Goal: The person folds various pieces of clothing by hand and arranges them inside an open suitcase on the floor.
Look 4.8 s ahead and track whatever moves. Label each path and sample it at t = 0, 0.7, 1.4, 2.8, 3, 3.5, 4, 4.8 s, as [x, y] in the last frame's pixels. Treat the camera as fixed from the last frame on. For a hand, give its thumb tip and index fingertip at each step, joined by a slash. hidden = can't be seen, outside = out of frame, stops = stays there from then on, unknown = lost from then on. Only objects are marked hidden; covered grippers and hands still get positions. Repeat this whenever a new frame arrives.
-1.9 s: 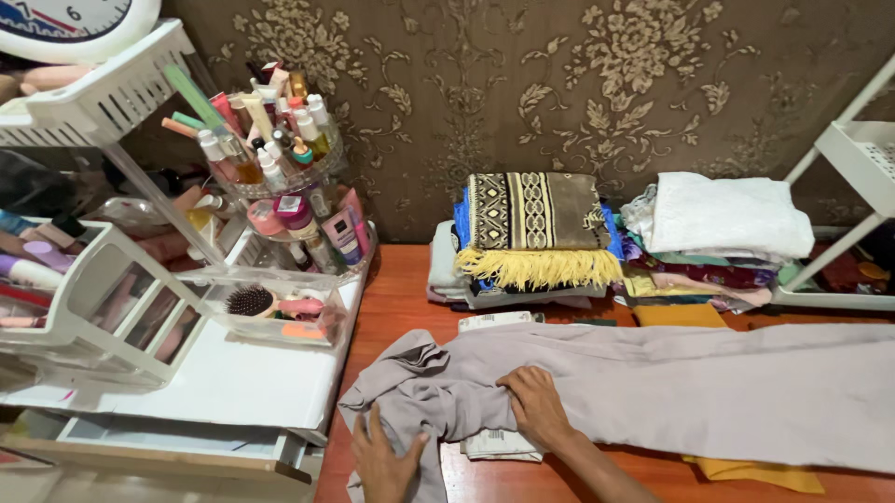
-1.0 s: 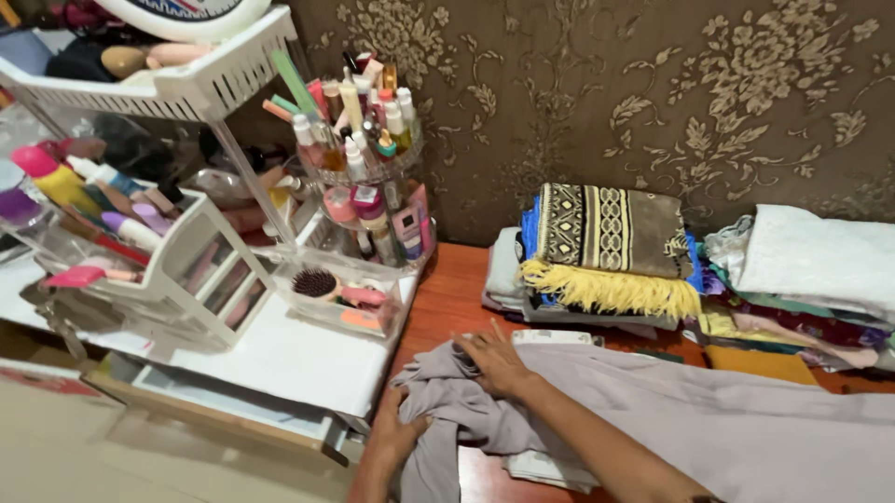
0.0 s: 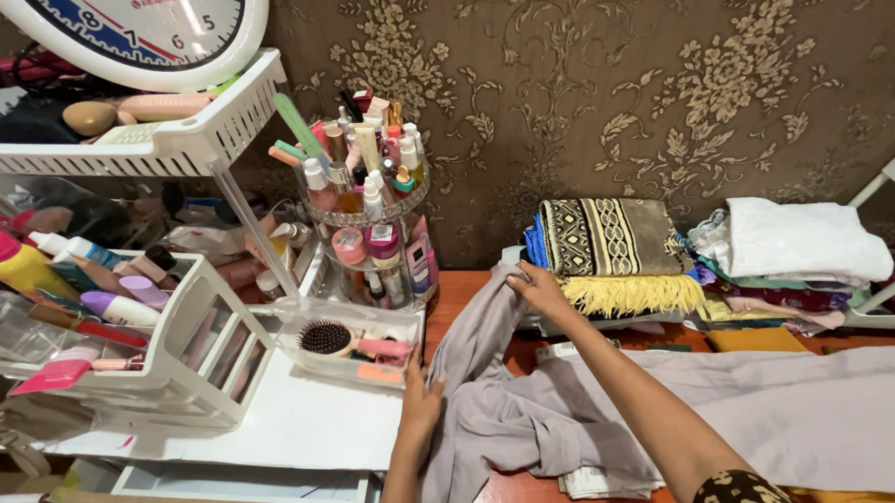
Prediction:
long lilac-grey garment: [699, 398] [714, 397] [634, 406] [713, 395] [700, 409] [693, 410] [685, 410] [702, 406]
clear plastic box with hairbrush: [350, 345] [290, 388] stops
left hand: [441, 382]/[416, 348] [432, 455]/[396, 423] [363, 350]/[352, 349] [363, 377]/[359, 367] [368, 382]/[370, 364] [355, 386]/[365, 373] [466, 387]/[482, 366] [512, 425]/[530, 414]
right hand: [509, 280]/[510, 275] [504, 264]/[502, 260] [532, 246]/[530, 241] [627, 403]/[609, 401] [604, 383]/[598, 374] [583, 450]/[577, 446] [571, 407]/[578, 396] [593, 395]/[604, 389]

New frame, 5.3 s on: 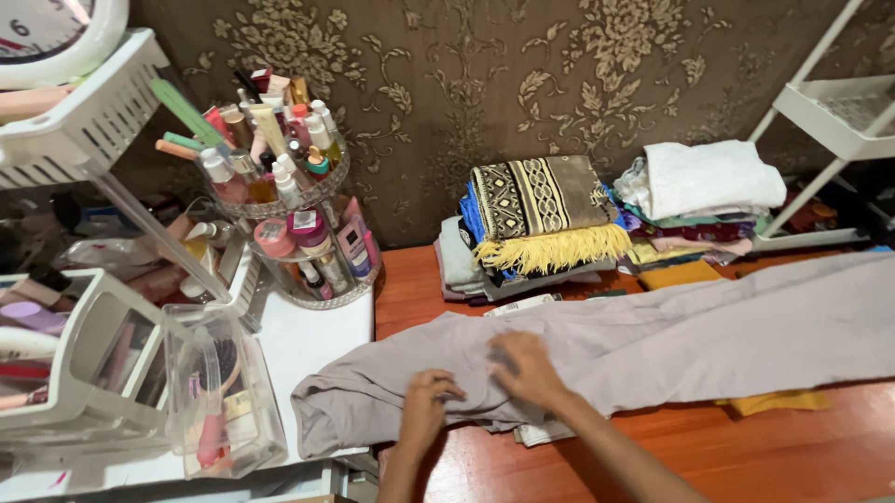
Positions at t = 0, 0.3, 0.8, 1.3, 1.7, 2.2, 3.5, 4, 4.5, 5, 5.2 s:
long lilac-grey garment: [622, 349] [623, 350] [630, 357] [613, 367] [642, 368] [704, 329] [685, 333] [697, 330] [745, 330] stops
left hand: [440, 399]/[460, 394] [365, 393]/[377, 370] [318, 408]/[296, 376] [322, 367]/[317, 358] [412, 305]/[412, 278] [514, 353]/[505, 307] [466, 317]/[459, 322] [506, 341]/[485, 319] [606, 321]/[608, 299] [545, 307]/[545, 292] [549, 309]/[542, 304]
right hand: [493, 370]/[493, 348] [493, 422]/[491, 400] [495, 442]/[509, 419] [396, 452]/[395, 367] [428, 333]/[420, 301] [625, 292]/[629, 282] [503, 415]/[509, 412] [547, 341]/[544, 329] [616, 367]/[615, 328] [602, 394]/[606, 368] [610, 411]/[603, 398]

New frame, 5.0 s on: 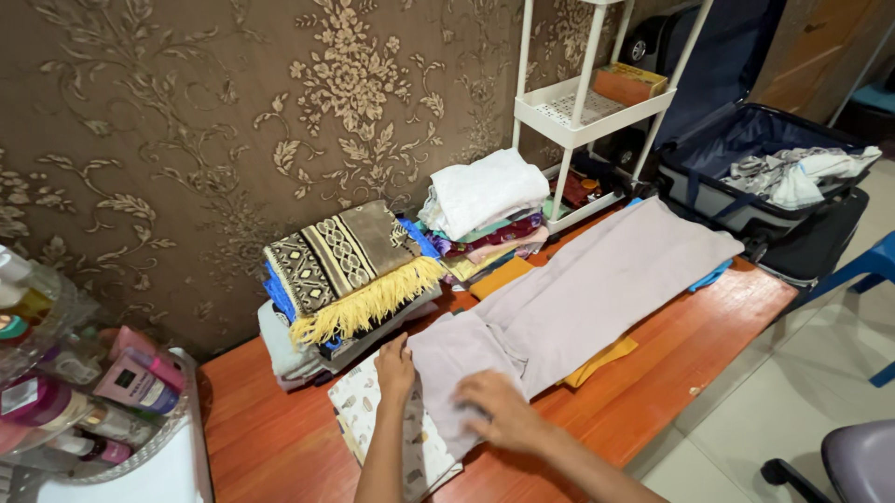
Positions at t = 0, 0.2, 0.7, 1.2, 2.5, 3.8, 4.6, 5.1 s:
long lilac-grey garment: [566, 310] [569, 308] [569, 308] [568, 304] [561, 306] [601, 280] [613, 267] [610, 274]
left hand: [407, 348]/[404, 332] [413, 347]/[405, 344] [407, 345]/[395, 344] [399, 351]/[398, 342] [461, 380]/[408, 347] [474, 295]/[452, 296] [532, 313]/[512, 291] [528, 317]/[508, 297]
right hand: [467, 424]/[462, 396] [479, 437]/[468, 428] [501, 375]/[513, 361] [489, 398]/[485, 391] [487, 346]/[486, 334] [569, 329]/[564, 295] [538, 310]/[527, 290] [537, 315]/[532, 289]

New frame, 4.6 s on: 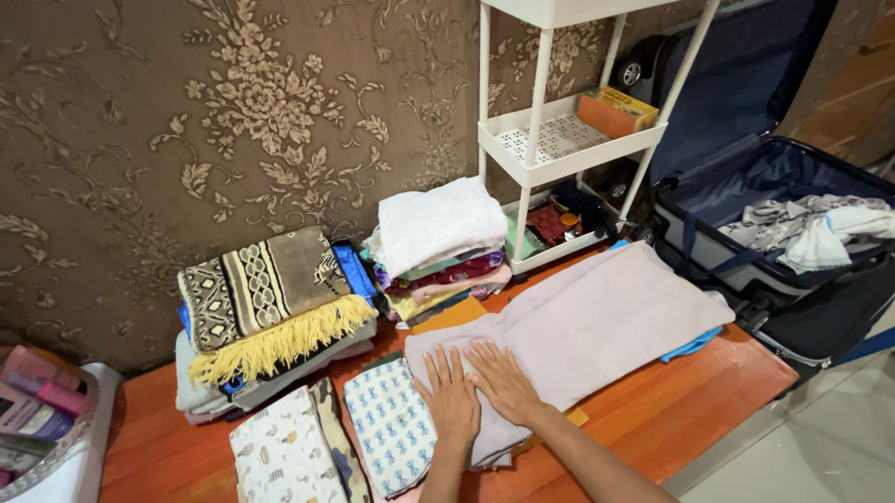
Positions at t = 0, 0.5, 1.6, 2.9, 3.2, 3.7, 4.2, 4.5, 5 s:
long lilac-grey garment: [566, 335] [563, 343] [577, 339] [605, 324] [600, 321] [624, 308] [635, 308] [635, 313] [637, 318]
left hand: [469, 377]/[452, 348] [463, 382]/[445, 355] [509, 394]/[468, 366] [537, 356]/[498, 346] [555, 359]/[516, 343] [630, 339]/[595, 300] [578, 276]/[558, 257] [614, 295]/[591, 274] [623, 284]/[618, 253]
right hand: [472, 377]/[468, 349] [474, 380]/[477, 348] [509, 350]/[497, 358] [553, 339]/[550, 311] [554, 337]/[549, 313] [619, 299]/[603, 304] [649, 317]/[650, 280] [649, 313]/[640, 283] [676, 311]/[686, 299]

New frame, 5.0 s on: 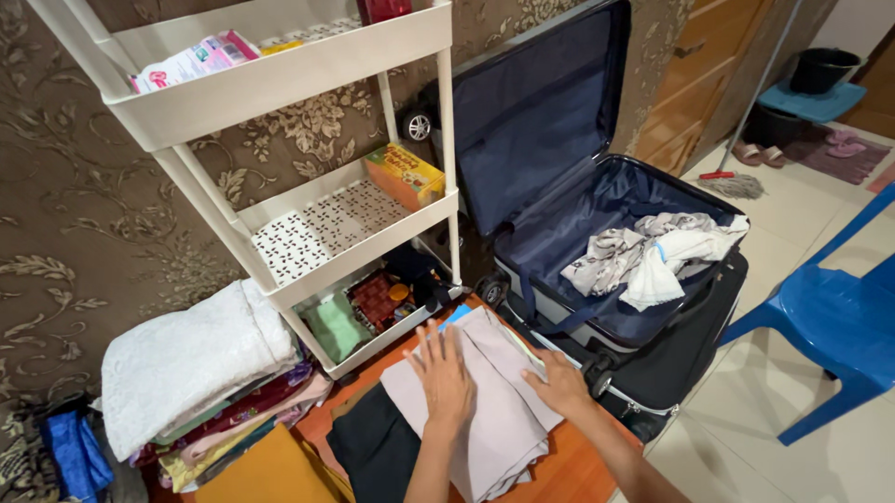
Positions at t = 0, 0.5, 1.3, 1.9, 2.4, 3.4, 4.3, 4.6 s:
long lilac-grey garment: [482, 398] [477, 402] [478, 413] [436, 422] [417, 445] [418, 435] [355, 475] [382, 465]
left hand: [459, 365]/[447, 329] [463, 348]/[455, 315] [486, 392]/[495, 380] [353, 480]/[350, 480] [407, 363]/[392, 344] [391, 361]/[396, 358] [396, 396]/[365, 349] [332, 457]/[291, 439]
right hand: [526, 374]/[537, 352] [539, 393]/[548, 384] [522, 390]/[536, 367] [525, 375]/[529, 349] [471, 437]/[457, 408] [483, 446]/[482, 430] [440, 472]/[427, 449] outside

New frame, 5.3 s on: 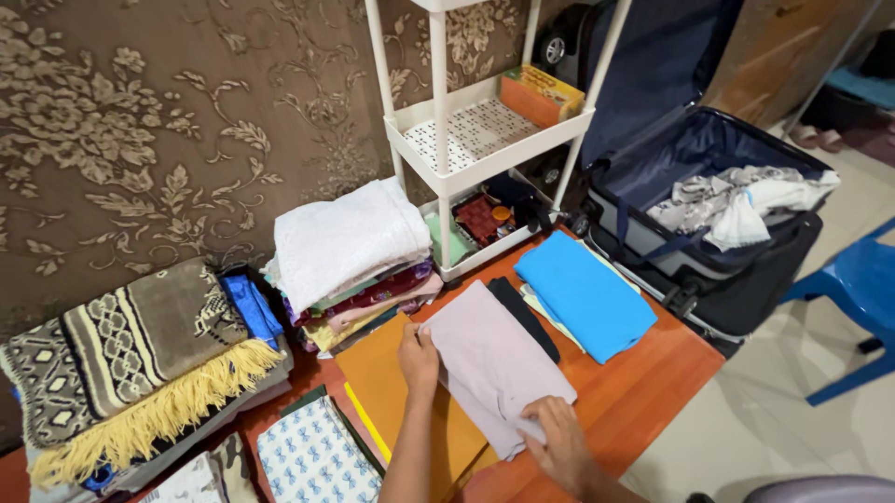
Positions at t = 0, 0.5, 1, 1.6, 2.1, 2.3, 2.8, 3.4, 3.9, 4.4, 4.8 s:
long lilac-grey garment: [494, 366] [492, 365] [487, 362] [500, 369] [492, 372] [494, 367] [497, 360] [522, 351] [546, 348] [496, 373] [426, 417]
left hand: [425, 328]/[422, 329] [429, 332]/[420, 342] [422, 333]/[418, 340] [497, 405]/[472, 407] [509, 416]/[487, 416] [492, 426]/[488, 434] [485, 392]/[453, 396] [511, 365]/[495, 353] [534, 356]/[524, 338] [412, 419]/[433, 370] [381, 451]/[375, 414]
right hand: [523, 432]/[526, 412] [505, 442]/[511, 436] [501, 442]/[508, 435] [426, 328]/[424, 314] [421, 320]/[424, 320] [435, 335]/[424, 319] [465, 368]/[455, 342] [471, 377]/[474, 328] [513, 316]/[507, 297] [496, 317]/[467, 299] [420, 354]/[399, 367]

